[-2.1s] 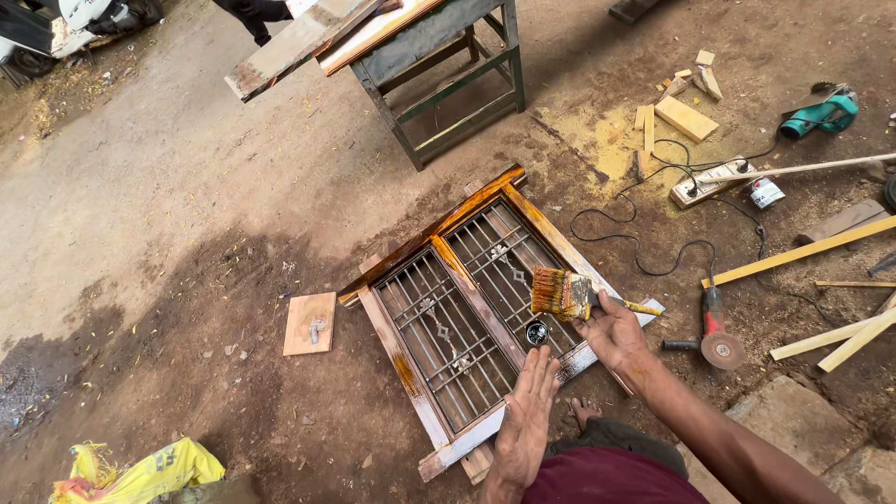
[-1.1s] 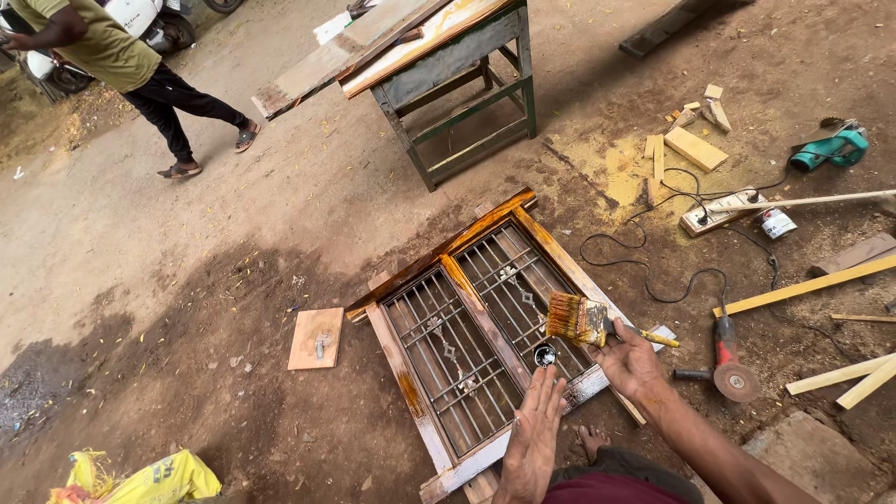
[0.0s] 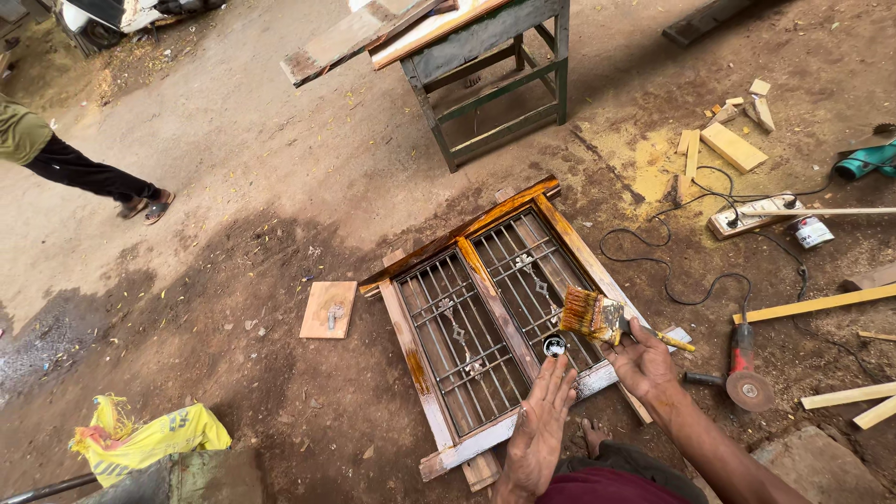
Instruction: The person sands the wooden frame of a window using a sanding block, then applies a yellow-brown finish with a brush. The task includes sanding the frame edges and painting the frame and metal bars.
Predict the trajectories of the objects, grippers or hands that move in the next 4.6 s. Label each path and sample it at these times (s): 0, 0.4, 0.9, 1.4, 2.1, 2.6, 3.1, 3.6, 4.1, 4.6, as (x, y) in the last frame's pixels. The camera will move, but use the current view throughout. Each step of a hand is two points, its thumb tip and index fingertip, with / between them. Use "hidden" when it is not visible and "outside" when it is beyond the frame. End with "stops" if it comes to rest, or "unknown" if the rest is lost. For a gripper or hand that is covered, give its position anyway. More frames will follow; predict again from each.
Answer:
paintbrush with yellow handle: (612, 321) (611, 314) (617, 320) (614, 326) (616, 335) (632, 279) (592, 279) (502, 325) (458, 379) (468, 448)
left hand: (528, 402)/(547, 361) (528, 391)/(545, 357) (518, 405)/(539, 365) (489, 409)/(519, 369) (374, 404)/(423, 355) (368, 416)/(405, 370) (430, 486)/(434, 489) (426, 471)/(427, 468) (445, 473)/(446, 464) (452, 492)/(454, 487)
right hand: (635, 318)/(624, 317) (633, 314)/(623, 313) (641, 318)/(632, 321) (640, 325)/(631, 327) (638, 336)/(629, 332) (647, 276)/(635, 272) (607, 276)/(596, 272) (514, 326)/(514, 321) (462, 380)/(465, 377) (467, 443)/(469, 441)

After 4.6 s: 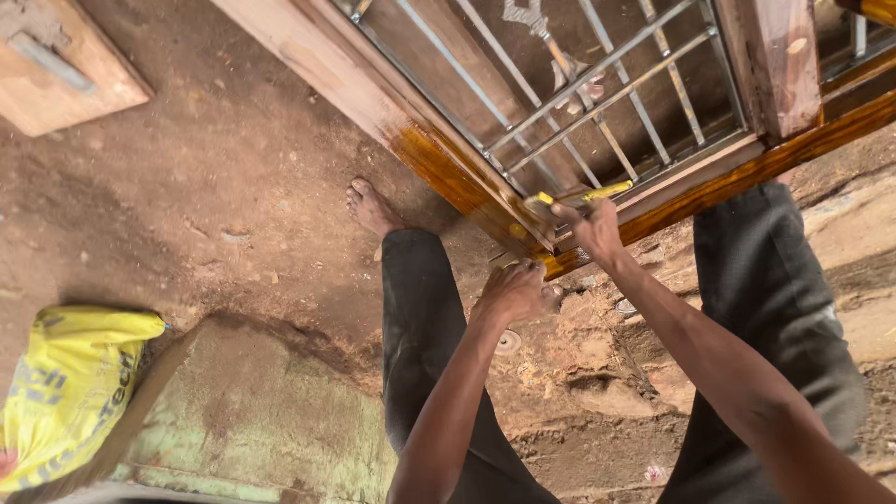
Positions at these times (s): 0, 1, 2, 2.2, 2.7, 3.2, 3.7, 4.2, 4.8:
paintbrush with yellow handle: (554, 207) (500, 143) (554, 219) (564, 209) (563, 201) (558, 217) (539, 203) (544, 211) (487, 147)
left hand: (559, 295)/(541, 262) (563, 294)/(551, 262) (567, 307)/(549, 268) (567, 306)/(547, 268) (561, 306)/(545, 272) (561, 304)/(547, 270) (560, 305)/(546, 271) (553, 306)/(544, 278) (555, 304)/(544, 281)
right hand: (550, 199)/(550, 191) (507, 160)/(509, 156) (558, 214)/(559, 215) (557, 208)/(557, 216) (561, 202)/(559, 205) (557, 210)/(553, 217) (544, 206)/(547, 199) (563, 198)/(562, 196) (498, 156)/(501, 140)

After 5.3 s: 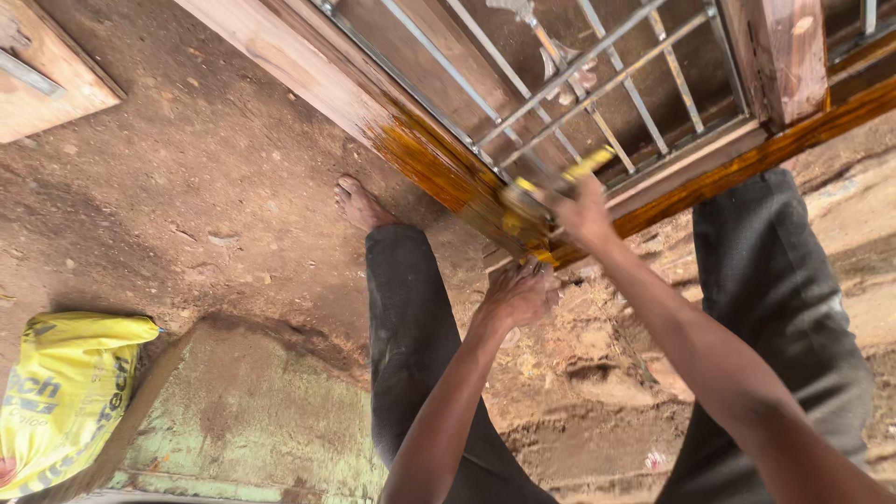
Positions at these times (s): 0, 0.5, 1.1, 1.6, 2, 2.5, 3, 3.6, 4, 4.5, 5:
paintbrush with yellow handle: (539, 195) (510, 173) (503, 150) (378, 9) (505, 140) (486, 137) outside (396, 33) (438, 60) outside hidden
left hand: (556, 298)/(546, 262) (561, 284)/(549, 251) (561, 283)/(549, 247) (555, 279)/(546, 244) (561, 277)/(552, 245) (560, 276)/(548, 243) (554, 273)/(543, 242) (562, 262)/(553, 227) stops
right hand: (549, 178)/(544, 171) (514, 167)/(516, 162) (503, 150)/(510, 140) (410, 36)/(418, 16) (498, 135)/(501, 128) (489, 141)/(494, 143) outside outside (435, 48)/(435, 38) outside outside

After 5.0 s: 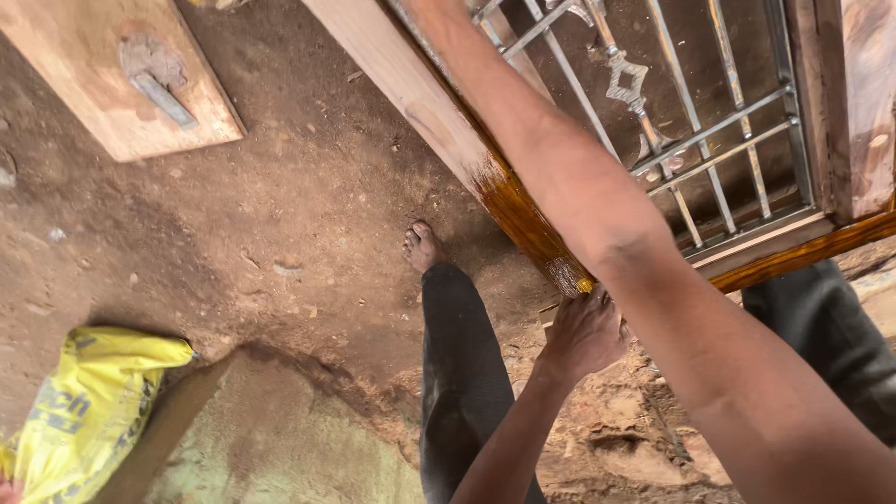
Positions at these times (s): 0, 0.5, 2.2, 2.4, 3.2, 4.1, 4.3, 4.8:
paintbrush with yellow handle: hidden hidden hidden hidden (561, 202) outside outside outside
left hand: (627, 324)/(619, 290) (635, 326)/(617, 292) (635, 316)/(617, 282) (633, 317)/(616, 288) (626, 343)/(618, 312) (599, 328)/(590, 308) (604, 330)/(593, 310) (611, 332)/(600, 306)
right hand: (415, 28)/(424, 5) (429, 50)/(432, 26) (443, 32)/(431, 5) unknown

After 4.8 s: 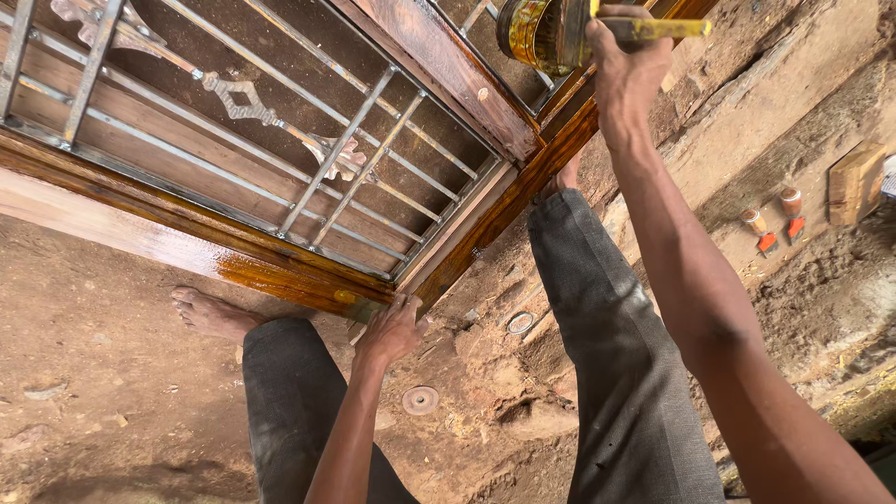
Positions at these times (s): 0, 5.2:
paintbrush with yellow handle: (578, 28) (50, 100)
left hand: (427, 322)/(417, 301) (416, 307)/(421, 286)
right hand: (598, 24)/(608, 10) (93, 92)/(80, 106)

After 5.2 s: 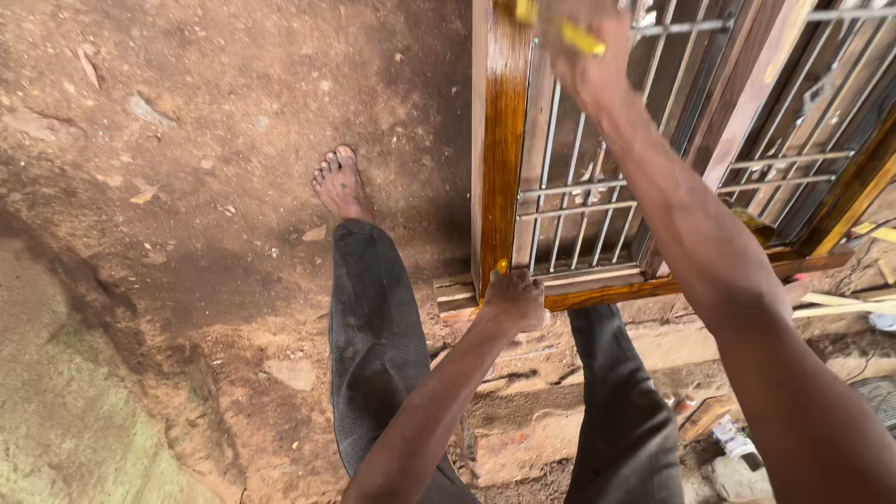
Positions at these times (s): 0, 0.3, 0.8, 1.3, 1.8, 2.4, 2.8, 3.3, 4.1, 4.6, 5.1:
paintbrush with yellow handle: (532, 11) (498, 239) (501, 208) (491, 275) (487, 293) (537, 300) (511, 289) (501, 285) (572, 276) (568, 277) (542, 285)
left hand: (527, 311)/(527, 300) (536, 377)/(531, 358) (522, 389)/(508, 369) (505, 438)/(501, 419) (510, 446)/(505, 421) (503, 432)/(498, 419) (504, 421)/(497, 418) (509, 433)/(498, 416) (513, 408)/(509, 399) (512, 414)/(508, 409) (510, 414)/(504, 414)
right hand: (559, 37)/(543, 33) (518, 274)/(489, 264) (502, 217)/(496, 210) (490, 282)/(488, 276) (488, 298)/(485, 295) (535, 299)/(533, 297) (509, 282)/(508, 285) (496, 287)/(500, 277) (575, 274)/(578, 267) (565, 274)/(573, 285) (542, 278)/(547, 287)

